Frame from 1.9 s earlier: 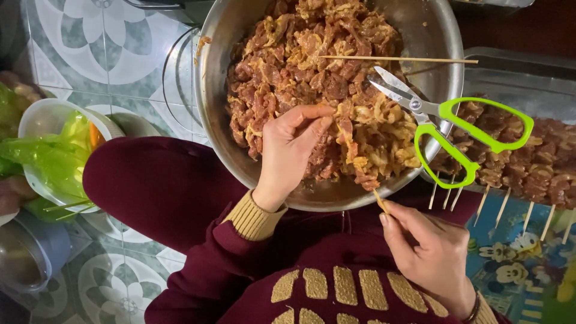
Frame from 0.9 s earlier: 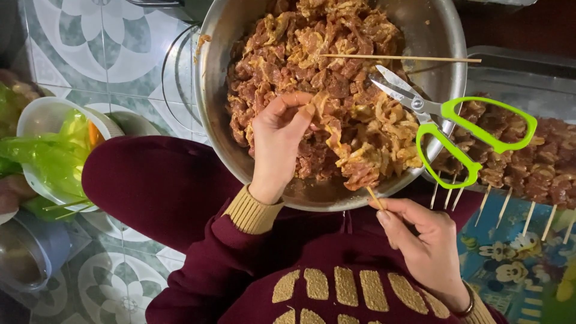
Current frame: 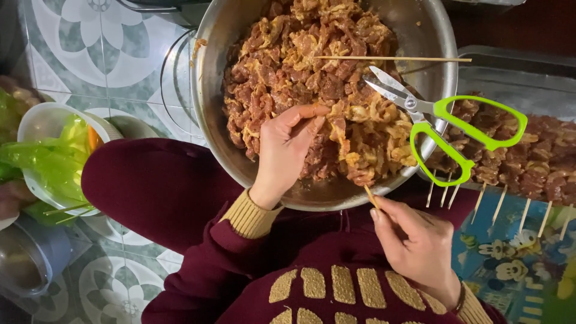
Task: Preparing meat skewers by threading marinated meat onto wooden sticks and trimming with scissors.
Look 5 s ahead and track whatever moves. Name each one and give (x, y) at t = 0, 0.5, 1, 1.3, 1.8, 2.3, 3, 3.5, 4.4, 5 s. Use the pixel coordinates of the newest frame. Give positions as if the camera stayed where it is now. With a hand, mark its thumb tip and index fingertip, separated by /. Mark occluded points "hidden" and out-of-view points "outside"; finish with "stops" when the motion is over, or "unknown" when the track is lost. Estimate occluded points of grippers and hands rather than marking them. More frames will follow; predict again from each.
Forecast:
pale fatty meat strip: (337, 126) (333, 128) (329, 131) (329, 134) (331, 137) (333, 127) (336, 128) (341, 138) (333, 128) (336, 131)
left hand: (319, 123)/(327, 113) (319, 123)/(326, 113) (302, 104)/(324, 98) (311, 107)/(334, 111) (319, 112)/(345, 115) (318, 122)/(319, 112) (319, 127)/(326, 113) (321, 138)/(335, 128) (322, 120)/(325, 108) (318, 123)/(323, 118)
right hand: (378, 212)/(375, 194) (370, 212)/(360, 196) (375, 208)/(359, 200) (367, 208)/(363, 192) (366, 209)/(360, 194) (373, 207)/(360, 195) (377, 214)/(373, 198) (376, 207)/(366, 191) (390, 214)/(375, 203) (379, 216)/(372, 199)

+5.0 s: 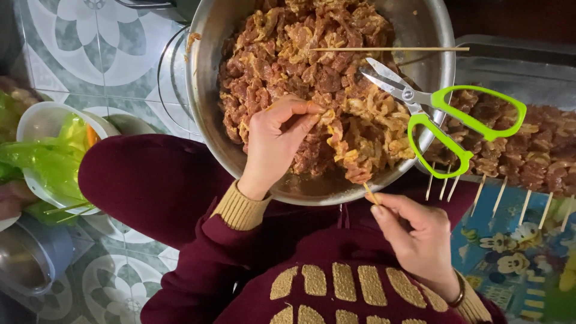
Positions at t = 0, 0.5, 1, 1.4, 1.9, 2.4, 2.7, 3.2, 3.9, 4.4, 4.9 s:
wooden skewer loaded with meat: (354, 164) (350, 161) (345, 160) (342, 160) (353, 157) (357, 157) (358, 160) (361, 156) (346, 150) (353, 145) (356, 146)
pale fatty meat strip: (332, 126) (328, 125) (325, 130) (323, 133) (344, 142) (350, 145) (349, 148) (351, 142) (339, 133) (346, 124) (347, 123)
left hand: (314, 119)/(319, 113) (312, 116)/(320, 108) (308, 103)/(329, 111) (308, 104)/(328, 114) (332, 121)/(355, 106) (309, 110)/(323, 101) (307, 105)/(320, 101) (328, 124)/(346, 114) (318, 118)/(330, 109) (345, 139)/(351, 112) (353, 151)/(357, 119)
right hand: (377, 211)/(370, 195) (372, 208)/(360, 193) (366, 201)/(361, 187) (361, 200)/(358, 185) (368, 194)/(356, 184) (382, 195)/(361, 192) (382, 197)/(361, 194) (381, 197)/(367, 190) (364, 195)/(351, 186) (365, 189)/(356, 182) (366, 189)/(364, 177)

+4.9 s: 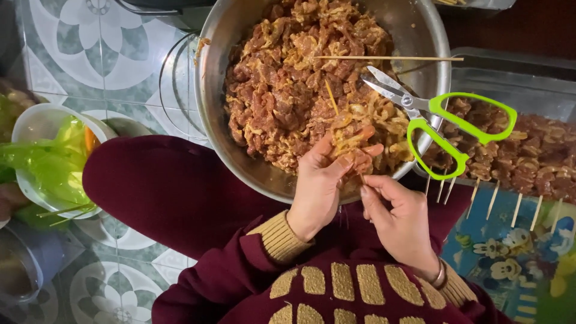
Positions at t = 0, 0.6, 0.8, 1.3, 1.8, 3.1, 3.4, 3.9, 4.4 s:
wooden skewer loaded with meat: (355, 153) (332, 174) (345, 164) (358, 161) (346, 169) (351, 163) (348, 167) stops
reddish marinated meat slice: hidden hidden hidden (273, 106) (283, 106) (305, 113) (308, 111) (303, 101) (312, 107)
left hand: (352, 158)/(356, 127) (308, 139)/(327, 128) (294, 119)/(292, 107) (261, 101)/(259, 96) (256, 85)/(272, 80) (305, 114)/(301, 106) (288, 104)/(292, 91) (305, 108)/(309, 98) (297, 109)/(289, 88)
right hand: (364, 195)/(362, 183) (349, 215)/(346, 213) (362, 206)/(350, 199) (374, 204)/(362, 196) (368, 209)/(356, 203) (370, 203)/(356, 194) (367, 208)/(355, 200) stops

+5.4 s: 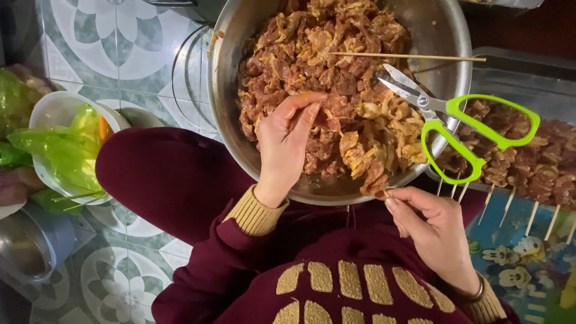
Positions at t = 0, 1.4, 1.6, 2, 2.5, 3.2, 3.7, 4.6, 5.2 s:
wooden skewer loaded with meat: (364, 164) (357, 158) (356, 154) (360, 153) (339, 168) (416, 149) (373, 159) (358, 159) (361, 143)
reddish marinated meat slice: (335, 112) (340, 117) (342, 114) (342, 118) (326, 136) (400, 109) (351, 134) (343, 125) (346, 111)
small pale fat piece: hidden hidden hidden hidden hidden hidden (334, 103) (336, 107) (338, 91)
left hand: (317, 108)/(326, 98) (317, 114)/(346, 97) (330, 116)/(346, 102) (349, 136)/(354, 110) (307, 111)/(326, 95) (381, 142)/(377, 147) (322, 101)/(322, 89) (324, 111)/(333, 102) (310, 96)/(310, 66)
right hand: (391, 204)/(381, 200) (379, 201)/(364, 193) (373, 201)/(364, 191) (372, 199)/(362, 189) (364, 209)/(353, 201) (434, 204)/(419, 192) (408, 215)/(393, 208) (380, 208)/(370, 196) (380, 188)/(366, 179)

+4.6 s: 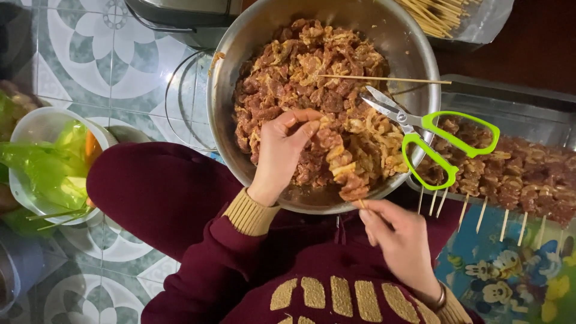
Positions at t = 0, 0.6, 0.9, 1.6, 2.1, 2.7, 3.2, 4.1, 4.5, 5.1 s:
wooden skewer loaded with meat: (344, 171) (346, 157) (337, 155) (349, 150) (349, 156) (355, 152) (357, 152) (356, 156) (334, 174) (336, 165)
reddish marinated meat slice: (330, 140) (333, 127) (334, 127) hidden hidden hidden hidden hidden hidden hidden
small pale fat piece: (324, 122) (326, 109) (322, 109) (335, 104) (338, 110) (347, 105) (346, 106) (344, 111) (306, 133) (315, 126)
fat-streaked meat piece: hidden hidden hidden hidden hidden (253, 134) (262, 125) hidden hidden hidden
small marinated meat piece: hidden hidden hidden hidden hidden hidden hidden (256, 151) (272, 142) (269, 130)
left hand: (314, 126)/(321, 119) (301, 112)/(300, 86) (316, 119)/(325, 109) (345, 153)/(356, 140) (329, 159)/(321, 116) (248, 133)/(247, 125) (247, 104)/(245, 106) (260, 153)/(256, 148) (268, 139)/(270, 137) (265, 139)/(269, 123)
right hand: (365, 217)/(355, 207) (365, 198)/(351, 190) (356, 207)/(345, 196) (364, 201)/(355, 192) (370, 210)/(358, 202) (379, 207)/(366, 195) (379, 207)/(366, 195) (377, 208)/(365, 197) (367, 225)/(352, 216) (368, 215)/(354, 210)

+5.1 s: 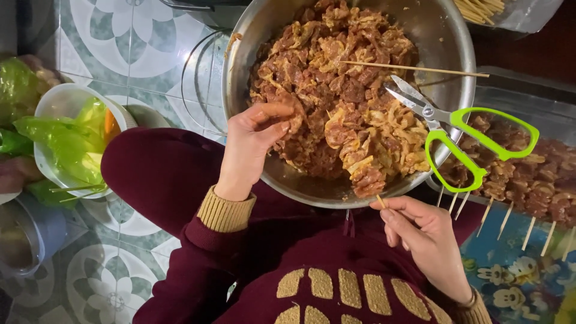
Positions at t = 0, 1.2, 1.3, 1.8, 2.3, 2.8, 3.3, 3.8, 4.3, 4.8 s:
wooden skewer loaded with meat: (358, 160) (379, 158) (378, 158) (382, 159) (364, 166) (360, 177) stops
green-handled scissors: (450, 128) (450, 128) (450, 128) (450, 128) (450, 128) (450, 128) (456, 142) (404, 204) (403, 202) (407, 205)
wide pink meat slice: hidden hidden hidden (319, 133) (290, 118) (295, 116) (318, 114) (350, 115) (356, 124) (362, 131)
left hand: (285, 128)/(290, 111) (301, 159)/(303, 159) (313, 165)/(303, 154) (298, 135)/(300, 131) (278, 118)/(277, 101) (290, 120)/(289, 116) (298, 112)/(305, 98) (343, 137)/(342, 83) (351, 146)/(357, 96) (360, 160)/(375, 104)
right hand: (387, 214)/(372, 208) (405, 211)/(390, 201) (403, 210)/(388, 203) (404, 212)/(389, 203) (390, 218)/(374, 211) (407, 204)/(414, 197) (456, 174)/(472, 128) (392, 234)/(386, 202) (391, 226)/(391, 203) (392, 230)/(399, 192)

